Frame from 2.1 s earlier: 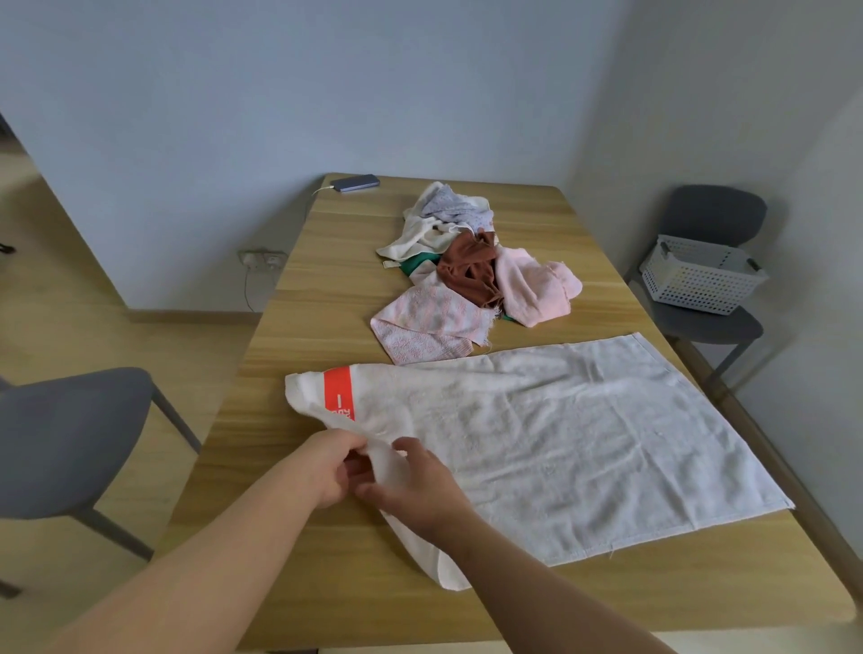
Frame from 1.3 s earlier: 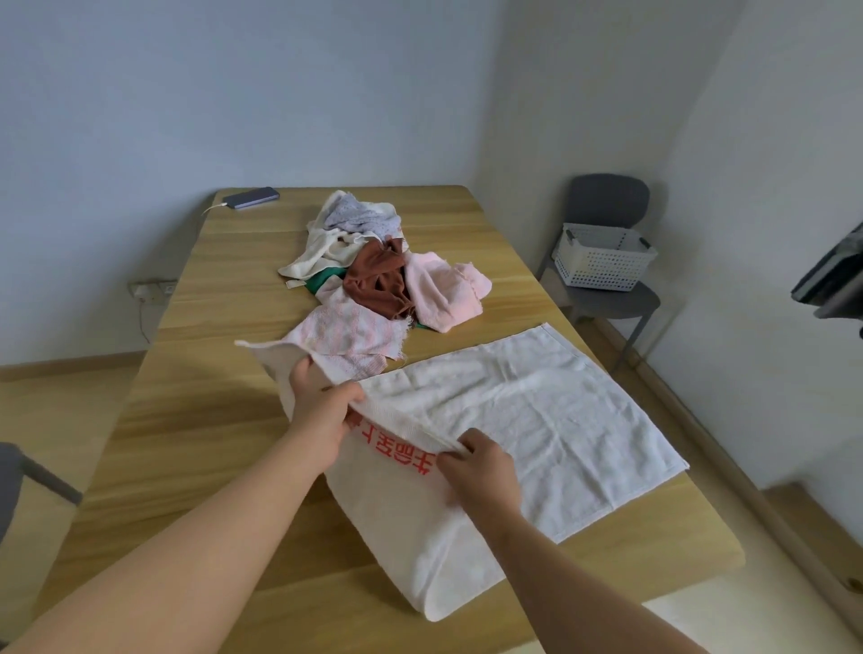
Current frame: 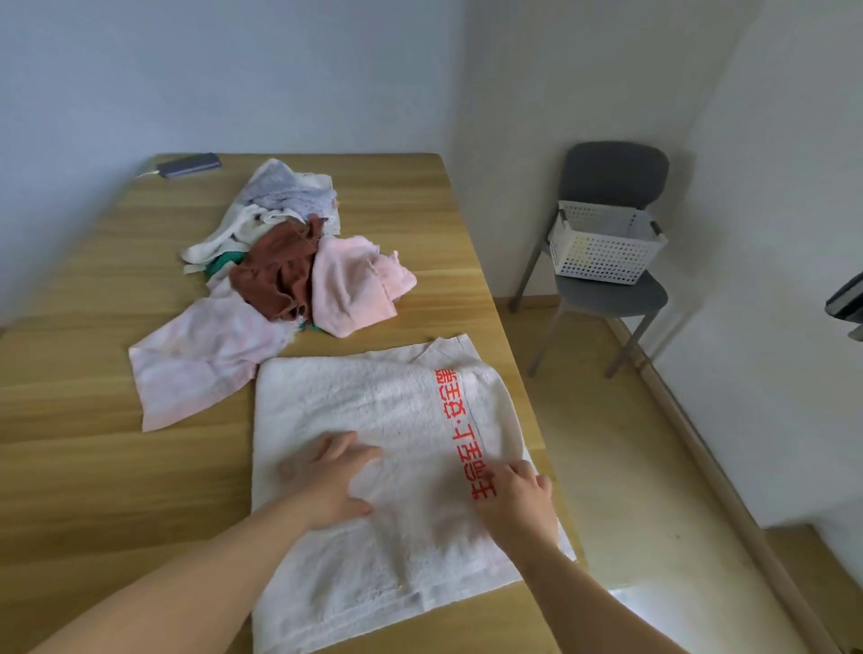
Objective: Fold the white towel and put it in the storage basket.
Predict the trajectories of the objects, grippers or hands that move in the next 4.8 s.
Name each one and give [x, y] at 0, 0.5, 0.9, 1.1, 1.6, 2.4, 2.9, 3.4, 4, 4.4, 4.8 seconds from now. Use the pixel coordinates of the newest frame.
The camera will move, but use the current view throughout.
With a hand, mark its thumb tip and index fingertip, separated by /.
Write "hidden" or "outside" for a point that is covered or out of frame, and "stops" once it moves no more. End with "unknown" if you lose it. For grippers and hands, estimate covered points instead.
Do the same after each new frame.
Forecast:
white towel with red lettering: [398, 479] [331, 474] [315, 472] [320, 478] [329, 498] [335, 504] [333, 514] [333, 509] [333, 463] [344, 461] [341, 462]
left hand: [371, 502]/[383, 445] [275, 510]/[265, 522] [223, 606]/[223, 589] outside/[187, 631] [180, 620]/[176, 623] [164, 636]/[171, 636] outside [215, 510]/[193, 485] [242, 378]/[242, 365] [247, 365]/[248, 360] [246, 367]/[241, 361]
right hand: [483, 487]/[481, 459] [454, 487]/[472, 474] [458, 513]/[457, 520] [463, 529]/[454, 543] [487, 559]/[482, 574] [486, 584]/[482, 602] [494, 610]/[491, 606] [466, 484]/[473, 477] [426, 377]/[432, 372] [462, 381]/[461, 381] [439, 380]/[452, 361]

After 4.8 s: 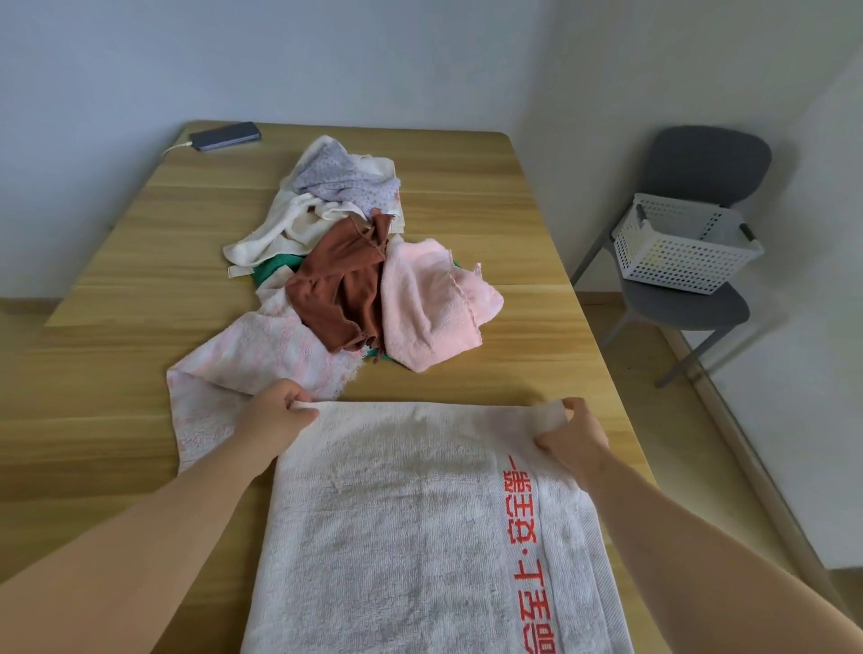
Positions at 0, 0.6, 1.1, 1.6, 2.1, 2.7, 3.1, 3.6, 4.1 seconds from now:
white towel with red lettering: [431, 537] [448, 539] outside outside outside outside outside outside outside
left hand: [315, 409]/[310, 403] [310, 383]/[313, 372] [243, 616]/[255, 618] outside outside outside outside outside outside/[372, 632]
right hand: [541, 436]/[552, 409] [609, 411]/[599, 416] [673, 610]/[643, 602] outside outside outside outside outside outside/[531, 583]

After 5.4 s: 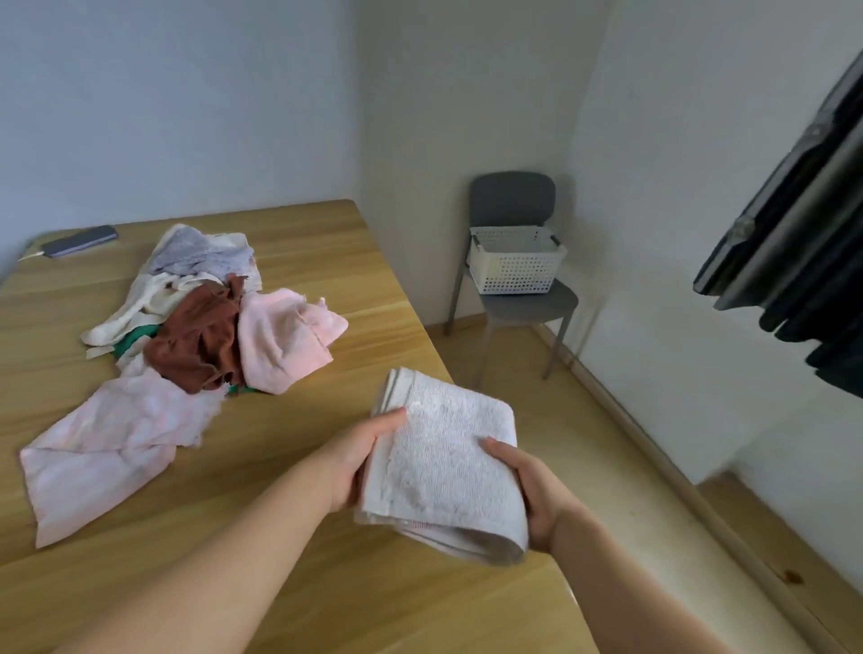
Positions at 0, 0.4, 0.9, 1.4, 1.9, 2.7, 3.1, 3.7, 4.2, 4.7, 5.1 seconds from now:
white towel with red lettering: [445, 461] [679, 417] [717, 347] [606, 242] [549, 215] [527, 259] [524, 266] [523, 256] stops
left hand: [412, 415]/[424, 438] [642, 387]/[643, 403] [688, 340]/[671, 337] [585, 233]/[572, 216] [530, 212]/[528, 206] [517, 263]/[517, 258] [513, 266]/[516, 256] [520, 232]/[519, 232] [550, 233]/[547, 237] [544, 309]/[547, 305] [543, 391]/[553, 382]
right hand: [473, 447]/[459, 463] [719, 411]/[700, 425] [755, 354]/[749, 346] [627, 247]/[627, 242] [567, 214]/[567, 211] [540, 256]/[536, 258] [535, 267]/[534, 263] [540, 235]/[540, 237] [558, 233]/[556, 236] [571, 306]/[570, 309] [583, 388]/[586, 387]

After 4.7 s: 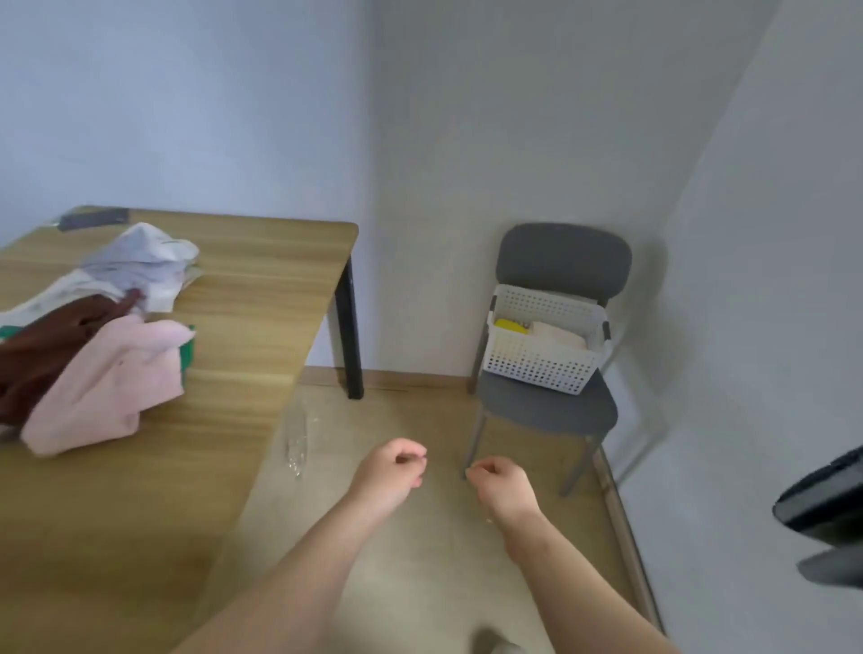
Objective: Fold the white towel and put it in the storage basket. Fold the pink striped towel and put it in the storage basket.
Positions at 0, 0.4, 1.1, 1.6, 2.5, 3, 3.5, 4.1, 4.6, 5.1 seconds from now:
left hand: [420, 457]/[428, 452] [269, 628]/[276, 625] outside outside outside outside outside outside outside outside
right hand: [472, 465]/[466, 469] outside outside outside outside outside outside outside outside outside

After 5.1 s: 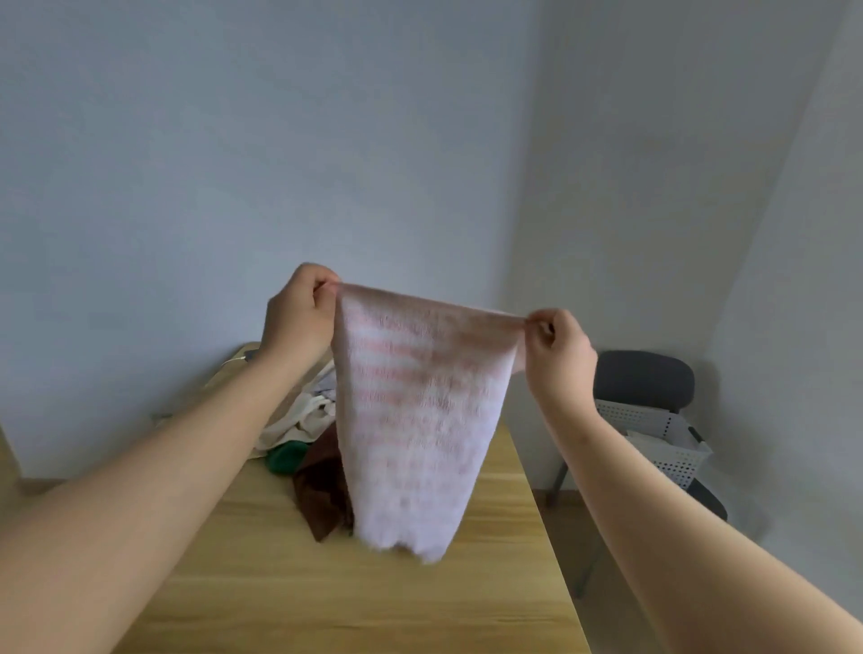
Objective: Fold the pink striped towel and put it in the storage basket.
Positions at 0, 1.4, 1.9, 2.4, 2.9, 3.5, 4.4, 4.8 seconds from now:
pink striped towel: [418, 411] outside outside outside outside outside [445, 652] [445, 610]
left hand: [326, 282]/[338, 281] outside [325, 616]/[326, 635] [371, 580]/[372, 529] outside outside [322, 627]/[329, 637] [337, 478]/[342, 474]
right hand: [543, 325]/[529, 318] outside outside [505, 606]/[516, 556] outside outside outside [592, 563]/[580, 571]

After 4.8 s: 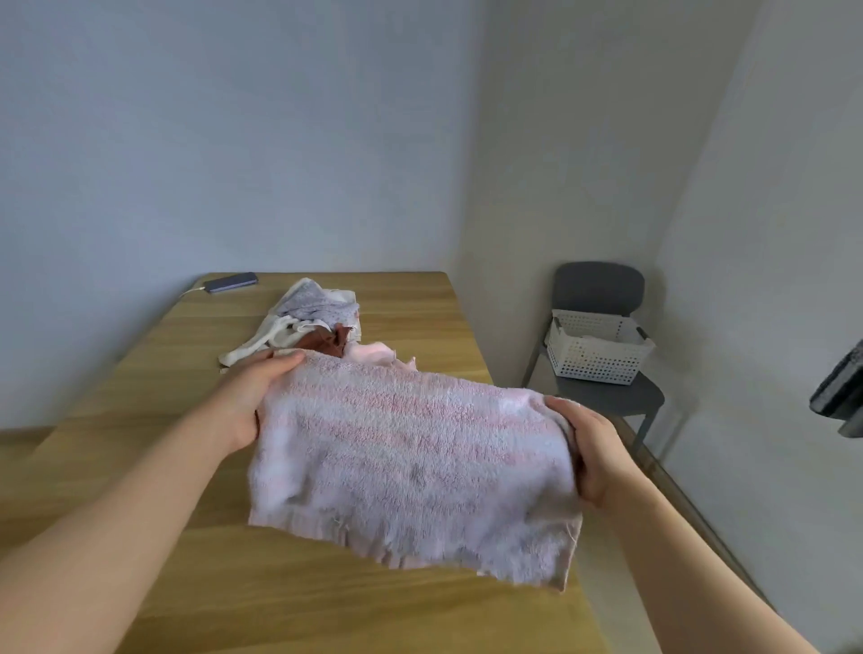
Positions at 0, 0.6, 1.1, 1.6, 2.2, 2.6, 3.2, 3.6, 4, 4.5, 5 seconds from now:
pink striped towel: [415, 465] [416, 612] [417, 588] [410, 563] [407, 560] [345, 565] [344, 562] [346, 576] [358, 505] [388, 502] [405, 540]
left hand: [306, 357]/[311, 355] [340, 549]/[346, 532] [379, 581]/[361, 497] [381, 527]/[354, 478] [376, 528]/[358, 483] [303, 493]/[321, 523] [303, 540]/[270, 536] [320, 541]/[310, 546] [331, 456]/[334, 457] [349, 521]/[345, 526] [361, 529]/[353, 540]
right hand: [535, 405]/[526, 414] [510, 555]/[530, 567] [511, 553]/[522, 563] [505, 525]/[529, 539] [497, 517]/[493, 524] [315, 495]/[319, 492] [377, 571]/[375, 555] [392, 571]/[391, 582] [422, 482]/[422, 488] [422, 505]/[437, 531] [456, 548]/[463, 556]

